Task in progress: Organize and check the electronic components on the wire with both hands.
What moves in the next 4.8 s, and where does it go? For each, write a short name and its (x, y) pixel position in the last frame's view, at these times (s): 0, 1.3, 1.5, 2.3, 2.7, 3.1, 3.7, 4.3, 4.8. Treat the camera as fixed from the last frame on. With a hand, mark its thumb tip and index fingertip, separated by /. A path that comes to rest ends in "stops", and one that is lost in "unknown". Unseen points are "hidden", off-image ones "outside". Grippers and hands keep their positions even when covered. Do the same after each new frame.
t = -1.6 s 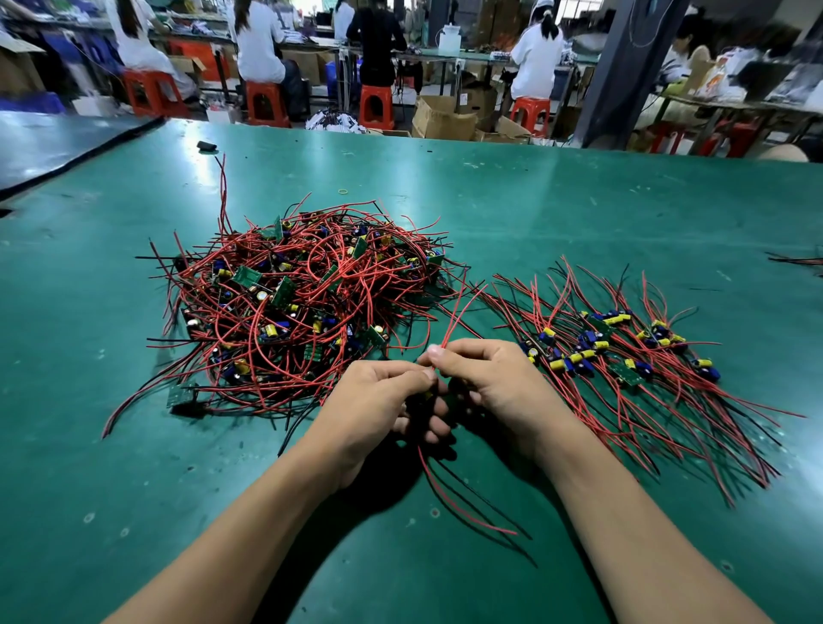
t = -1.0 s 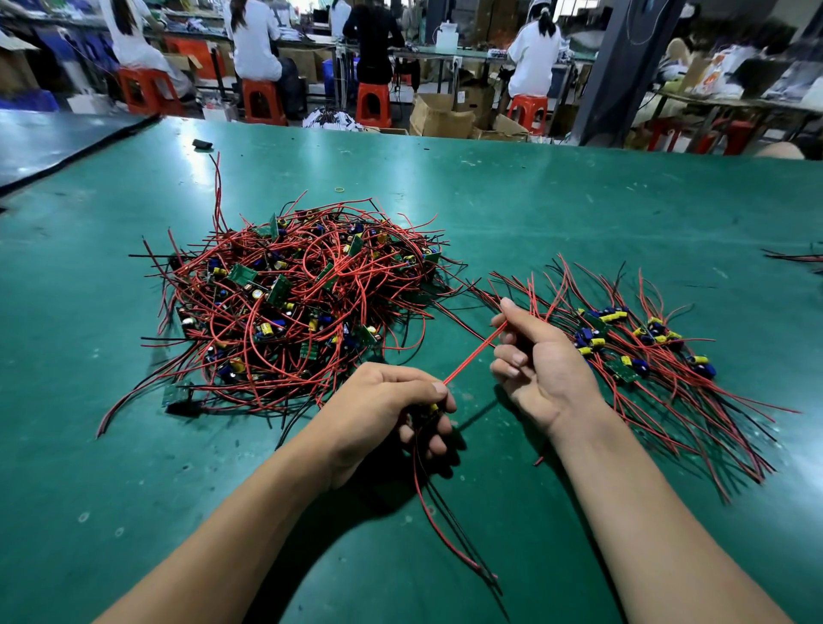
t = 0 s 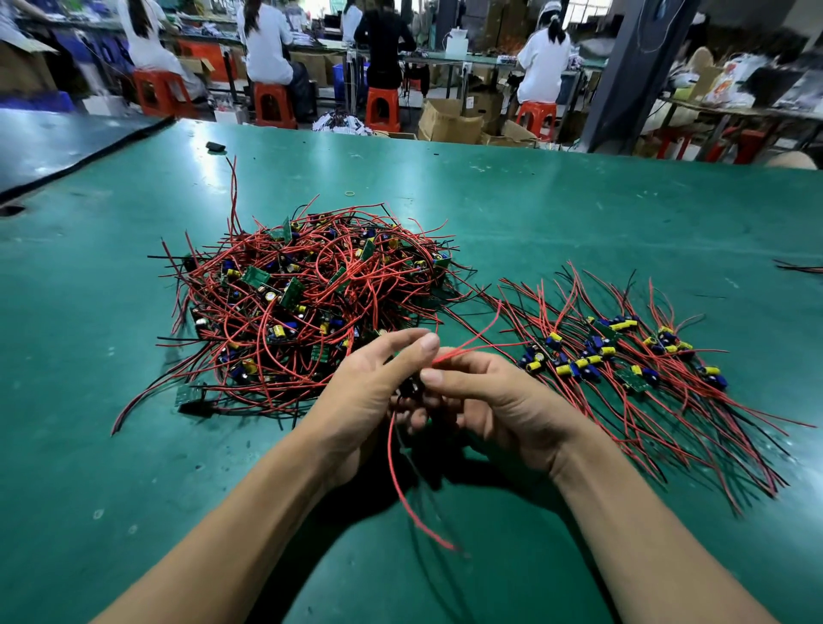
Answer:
small circuit board with red and black wires: (410, 387) (450, 397) (447, 413) (438, 401) (431, 410) (437, 410) (441, 400) (436, 406) (431, 407)
left hand: (434, 334)/(446, 339) (458, 366)/(459, 397) (463, 385)/(468, 402) (441, 379)/(457, 380) (444, 387)/(453, 401) (450, 389)/(458, 401) (441, 379)/(458, 387) (447, 391)/(456, 404) (444, 389)/(453, 403)
right hand: (416, 379)/(404, 367) (439, 327)/(400, 360) (424, 370)/(412, 366) (431, 364)/(412, 369) (444, 346)/(430, 359) (499, 309)/(481, 322) (423, 355)/(420, 388) (483, 329)/(459, 335) (489, 319)/(476, 323)

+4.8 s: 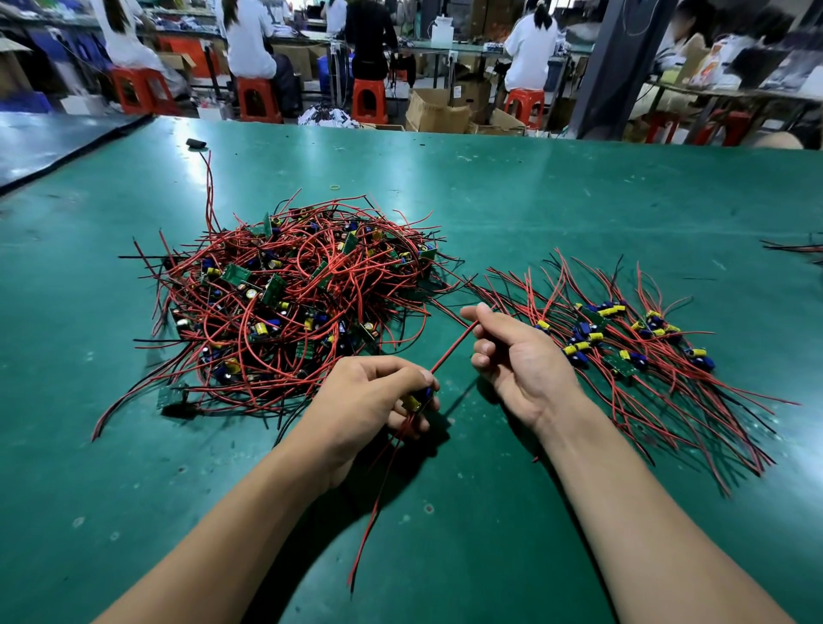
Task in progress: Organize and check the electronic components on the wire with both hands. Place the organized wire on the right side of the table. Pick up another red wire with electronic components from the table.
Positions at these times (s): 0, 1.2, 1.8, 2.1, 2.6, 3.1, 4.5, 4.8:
small circuit board with red and black wires: (417, 399) (417, 372) (514, 351) stops
small circuit board with red and black wires: (366, 335) (366, 335) (362, 334) (360, 334) (392, 327) (374, 334) (430, 372) (424, 388)
left hand: (430, 381)/(439, 394) (415, 340)/(434, 358) (392, 347)/(382, 322) (387, 356)/(352, 315) (394, 340)/(390, 329) (386, 327)/(368, 330) (432, 357)/(452, 369) (424, 382)/(447, 376)
right hand: (475, 308)/(462, 314) (461, 295)/(444, 324) (498, 318)/(512, 301) (428, 360)/(432, 344) (426, 362)/(421, 318) (398, 363)/(402, 344) (433, 337)/(417, 344) (427, 344)/(410, 352)

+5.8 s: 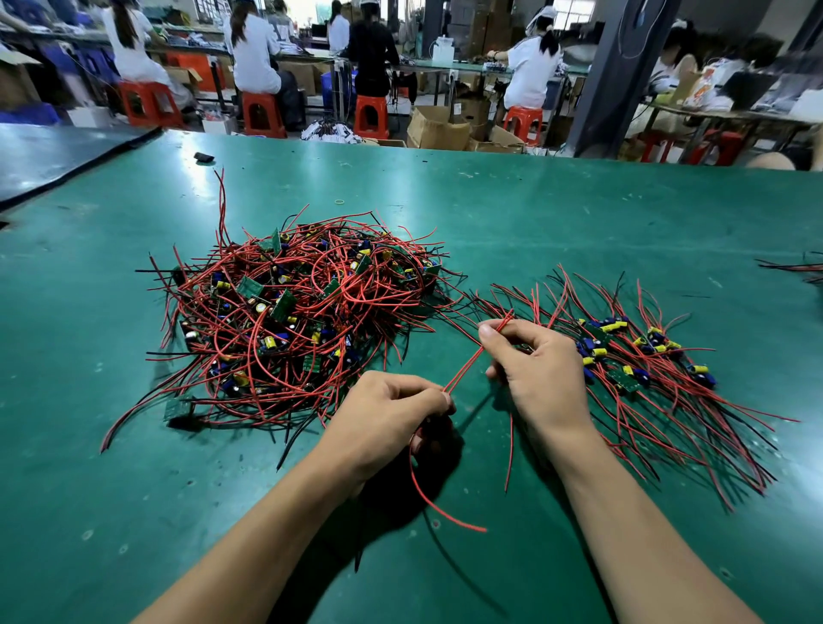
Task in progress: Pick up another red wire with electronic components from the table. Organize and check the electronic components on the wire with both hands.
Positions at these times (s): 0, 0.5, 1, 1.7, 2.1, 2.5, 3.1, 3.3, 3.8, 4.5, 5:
small circuit board with red and black wires: (430, 414) (414, 415) (419, 407) (427, 413) (419, 404) (412, 390) (433, 330) (409, 335) (437, 407) (441, 414) (442, 427)
left hand: (444, 403)/(455, 418) (428, 398)/(438, 409) (427, 387)/(441, 407) (441, 395)/(451, 409) (437, 380)/(446, 387) (428, 353)/(428, 338) (419, 340)/(439, 333) (395, 329)/(422, 320) (442, 387)/(456, 409) (437, 398)/(447, 402) (445, 406)/(462, 413)
right hand: (483, 324)/(480, 333) (492, 312)/(487, 331) (420, 353)/(414, 382) (499, 305)/(481, 345) (517, 293)/(485, 344) (410, 386)/(398, 382) (428, 345)/(433, 324) (424, 370)/(413, 328) (424, 375)/(407, 368) (437, 364)/(439, 362) (429, 393)/(444, 392)

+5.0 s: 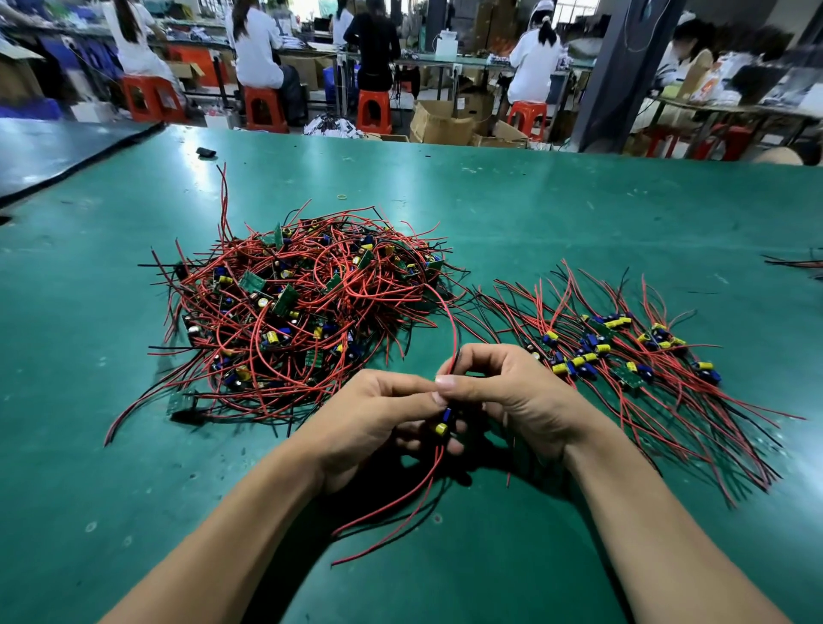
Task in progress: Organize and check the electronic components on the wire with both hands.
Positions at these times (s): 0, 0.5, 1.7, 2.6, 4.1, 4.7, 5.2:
small circuit board with red and black wires: (444, 422) (429, 411) (422, 417) (419, 414) (431, 381) (448, 363) (535, 343)
left hand: (447, 401)/(464, 408) (433, 395)/(446, 408) (428, 400)/(441, 416) (433, 395)/(443, 416) (423, 336)/(461, 373) (408, 324)/(463, 324) (393, 355)/(403, 353)
right hand: (430, 388)/(446, 387) (426, 349)/(444, 361) (495, 306)/(502, 332) (462, 332)/(453, 345) (425, 351)/(450, 367) (432, 364)/(436, 354) (498, 335)/(501, 313)

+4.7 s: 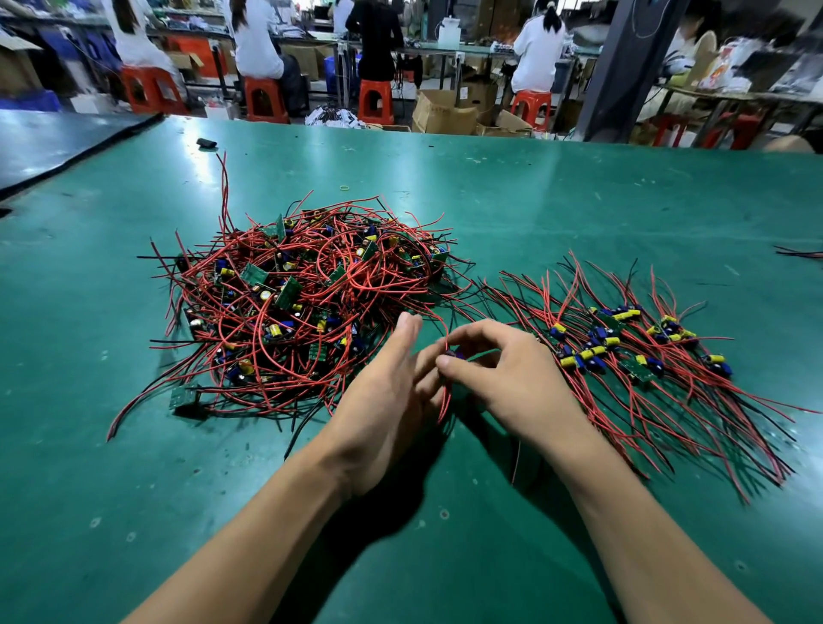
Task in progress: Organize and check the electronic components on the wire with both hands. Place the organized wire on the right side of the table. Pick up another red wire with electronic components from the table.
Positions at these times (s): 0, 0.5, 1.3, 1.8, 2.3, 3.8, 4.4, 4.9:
small circuit board with red and black wires: (457, 356) (545, 336) (559, 336) stops
small circuit board with red and black wires: (354, 342) (354, 342) (357, 346) (410, 364) (434, 381) (439, 368) (432, 366) (430, 388)
left hand: (415, 317)/(472, 316) (399, 348)/(409, 346) (381, 358)/(337, 321) (395, 365)/(400, 366) (416, 369)/(431, 384) (441, 369)/(433, 363) (439, 370)/(443, 361) (430, 398)/(457, 384)
right hand: (439, 357)/(443, 347) (505, 327)/(509, 305) (450, 352)/(444, 354) (442, 356)/(437, 351) (415, 386)/(415, 366) (466, 325)/(449, 319) (435, 345)/(427, 347) (434, 360)/(421, 357)

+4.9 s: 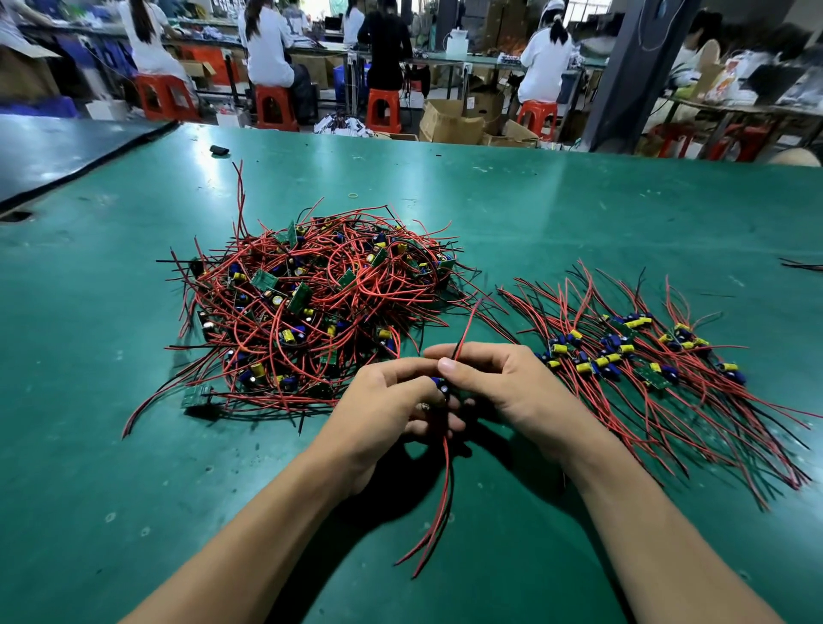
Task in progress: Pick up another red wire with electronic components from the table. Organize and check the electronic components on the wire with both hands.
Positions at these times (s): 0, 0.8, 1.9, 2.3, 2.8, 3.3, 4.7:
small circuit board with red and black wires: (436, 392) (434, 408) (433, 415) (427, 415) (442, 427) (444, 429) (417, 406)
left hand: (435, 402)/(463, 389) (445, 394)/(456, 410) (446, 384)/(455, 410) (444, 385)/(455, 409) (456, 397)/(461, 418) (461, 401)/(464, 420) (444, 359)/(439, 340)
right hand: (440, 364)/(427, 362) (439, 364)/(428, 371) (436, 370)/(421, 381) (437, 363)/(426, 374) (466, 333)/(455, 337) (480, 308)/(460, 320) (427, 398)/(405, 374)

